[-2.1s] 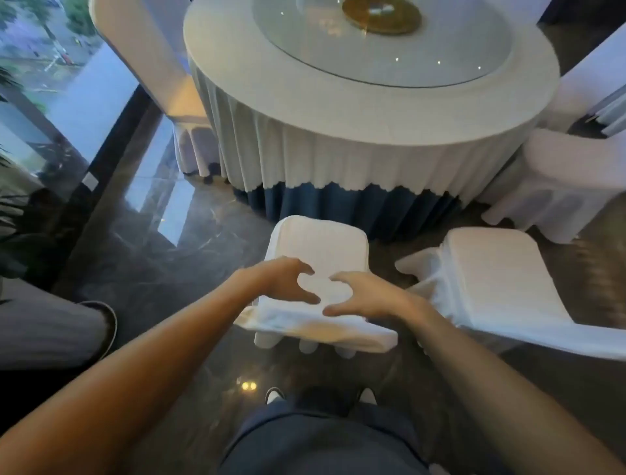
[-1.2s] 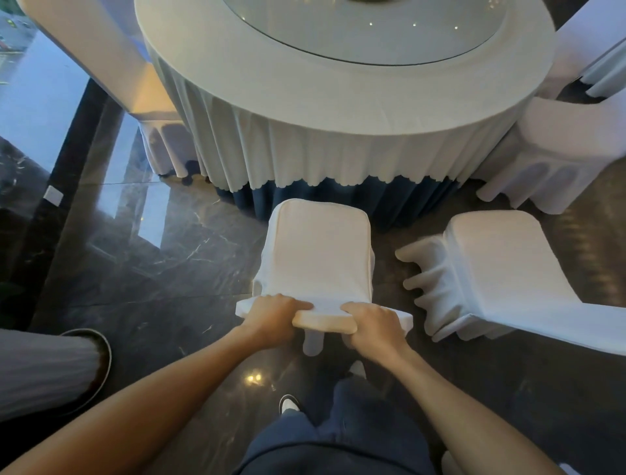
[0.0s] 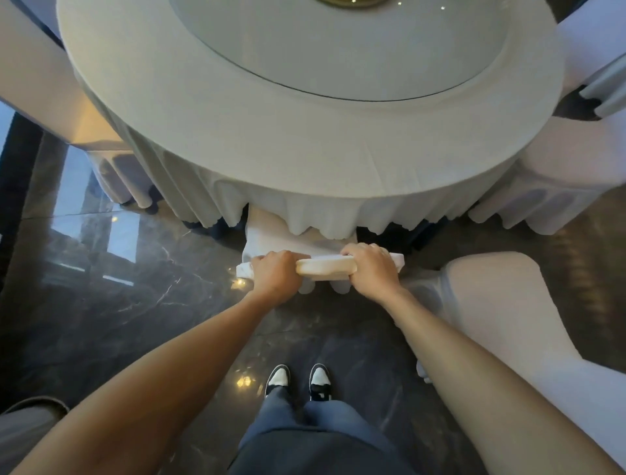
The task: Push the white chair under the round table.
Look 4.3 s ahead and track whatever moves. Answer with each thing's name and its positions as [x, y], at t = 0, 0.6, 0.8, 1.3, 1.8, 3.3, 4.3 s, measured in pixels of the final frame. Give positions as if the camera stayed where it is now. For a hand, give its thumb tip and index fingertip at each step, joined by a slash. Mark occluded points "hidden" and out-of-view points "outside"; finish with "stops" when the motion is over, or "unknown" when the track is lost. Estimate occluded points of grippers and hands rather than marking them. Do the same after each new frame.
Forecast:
white covered chair: [311, 253] [286, 254] [293, 257] stops
white covered chair: [523, 343] [523, 343] [523, 343] [523, 343] [544, 360] [426, 256] [426, 239]
left hand: [293, 272]/[310, 263] [399, 294]/[393, 269] [488, 349]/[484, 317] outside outside [516, 288]/[520, 283] [508, 255]/[490, 251]
right hand: [346, 275]/[343, 258] [429, 320]/[430, 281] [520, 362]/[523, 325] outside outside [549, 290]/[541, 285] [534, 259]/[521, 245]

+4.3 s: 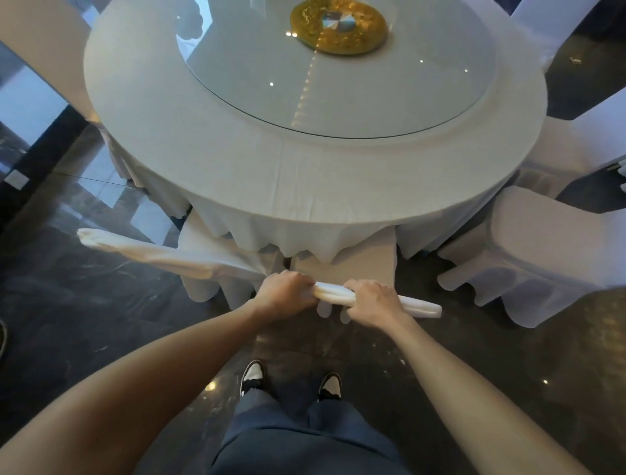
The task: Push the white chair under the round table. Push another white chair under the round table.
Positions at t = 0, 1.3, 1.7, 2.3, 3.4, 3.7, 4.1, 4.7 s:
white covered chair: [344, 279] [349, 283] [403, 272] stops
white covered chair: [562, 245] [562, 245] [562, 245] [562, 245] [597, 244] [582, 247] [578, 235] [556, 207]
left hand: [317, 295]/[311, 288] [224, 263]/[225, 262] [389, 267]/[389, 250] [621, 255]/[608, 240] outside outside outside outside
right hand: [350, 310]/[347, 293] [325, 300]/[325, 290] [411, 285]/[417, 285] outside outside outside outside outside

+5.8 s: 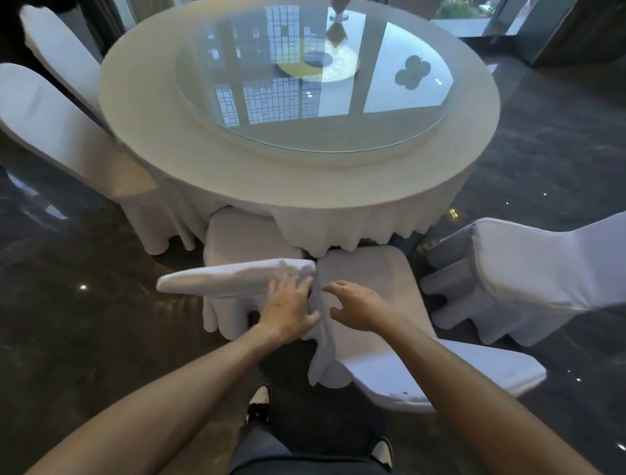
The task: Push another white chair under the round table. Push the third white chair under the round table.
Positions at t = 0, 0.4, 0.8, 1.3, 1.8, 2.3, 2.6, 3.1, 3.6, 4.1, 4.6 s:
white covered chair: [391, 338] [391, 338] [385, 327] [375, 312] [368, 281] [367, 270] [366, 269] [364, 267] [364, 268] [340, 265] [340, 265]
left hand: [321, 313]/[311, 276] [457, 411]/[431, 358] [442, 407]/[442, 380] [420, 351]/[424, 331] [396, 277]/[398, 265] [384, 244]/[391, 236] [381, 239]/[388, 230] [383, 246]/[389, 239] [406, 246]/[399, 241] [535, 233]/[523, 226] outside
right hand: [330, 307]/[323, 284] [459, 359]/[449, 330] [491, 411]/[466, 369] [475, 347]/[465, 339] [435, 268]/[427, 261] [425, 236]/[417, 233] [424, 235]/[415, 229] [431, 236]/[424, 234] [445, 238]/[435, 226] [578, 236]/[561, 216] outside

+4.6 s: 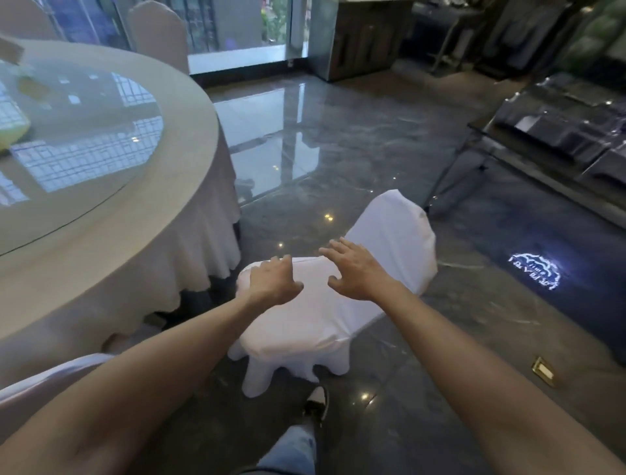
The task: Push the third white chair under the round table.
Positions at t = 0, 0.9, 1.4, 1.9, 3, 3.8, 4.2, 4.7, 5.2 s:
white covered chair: [328, 304] [323, 293] [312, 301] [276, 317] [210, 295] [210, 301] [212, 306] [208, 302] [206, 300]
left hand: [298, 282]/[288, 265] [443, 240]/[410, 239] [421, 259]/[399, 243] [366, 317]/[362, 290] [178, 295]/[190, 278] [160, 309]/[173, 289] [156, 315]/[174, 293] [164, 315]/[179, 296] [181, 311]/[179, 300]
right hand: [330, 276]/[323, 246] [425, 223]/[405, 214] [416, 232]/[416, 229] [373, 278]/[372, 276] [225, 271]/[223, 268] [207, 283]/[209, 280] [206, 288]/[201, 286] [208, 289]/[200, 287] [207, 293]/[198, 290]

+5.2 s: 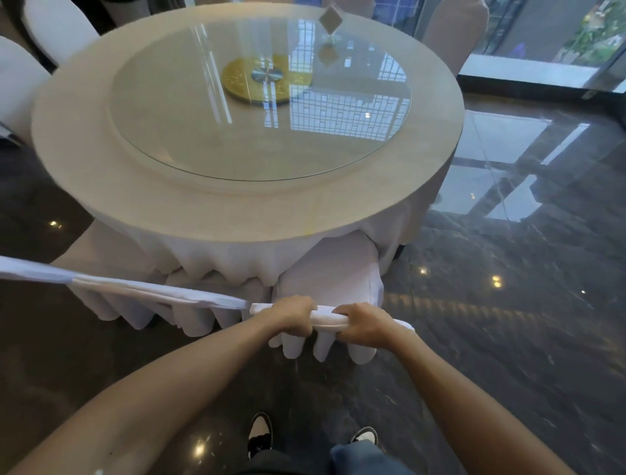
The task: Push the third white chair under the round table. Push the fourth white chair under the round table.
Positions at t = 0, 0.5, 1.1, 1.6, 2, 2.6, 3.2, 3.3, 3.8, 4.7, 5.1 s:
white covered chair: [331, 299] [317, 314] [317, 314] [317, 314] hidden hidden hidden hidden hidden hidden hidden
white covered chair: [452, 39] [452, 39] [452, 39] [452, 39] [452, 39] [452, 39] [452, 39] [455, 38] [442, 50] [406, 45] [391, 49]
left hand: [306, 334]/[312, 318] [406, 272]/[399, 253] [511, 175]/[497, 168] [543, 103]/[531, 102] [546, 56]/[534, 53] [520, 22]/[514, 26] outside/[487, 1] outside/[484, 3] [476, 5]/[469, 8] outside outside
right hand: [337, 337]/[332, 324] [462, 284]/[455, 280] [549, 179]/[544, 165] [572, 105]/[566, 95] [568, 59]/[563, 48] [536, 28]/[527, 30] outside outside outside outside outside

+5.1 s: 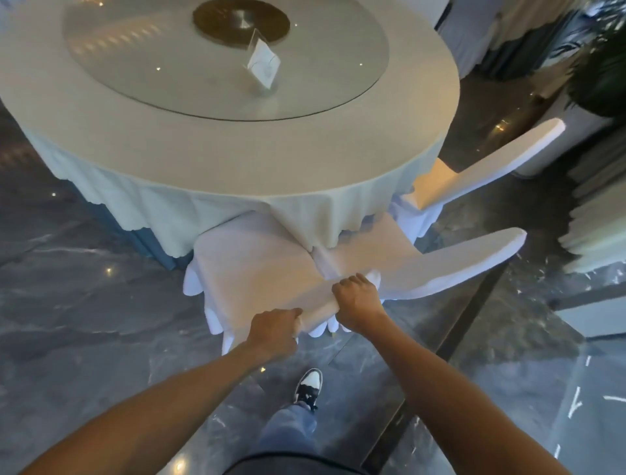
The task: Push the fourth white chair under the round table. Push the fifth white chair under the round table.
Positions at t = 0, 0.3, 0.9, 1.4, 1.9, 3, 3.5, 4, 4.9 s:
white covered chair: [396, 262] [396, 262] [396, 262] [396, 262] [413, 258] [409, 214] [412, 215] [416, 210] [417, 217]
white covered chair: [442, 186] [442, 186] [442, 186] [442, 186] [442, 186] [442, 186] [442, 186] [442, 186] [472, 168]
left hand: [297, 335]/[305, 310] [290, 315]/[298, 289] [300, 298]/[301, 279] [393, 274]/[371, 247] [469, 276]/[457, 267] [449, 201]/[442, 191] [448, 209]/[448, 200] [469, 195]/[463, 191] [493, 177]/[485, 167]
right hand: [350, 309]/[346, 303] [341, 290]/[339, 282] [337, 282]/[322, 276] [396, 268]/[382, 238] [514, 257]/[497, 238] [481, 173]/[469, 173] [485, 172]/[477, 172] [517, 176]/[505, 161] [518, 158]/[510, 156]

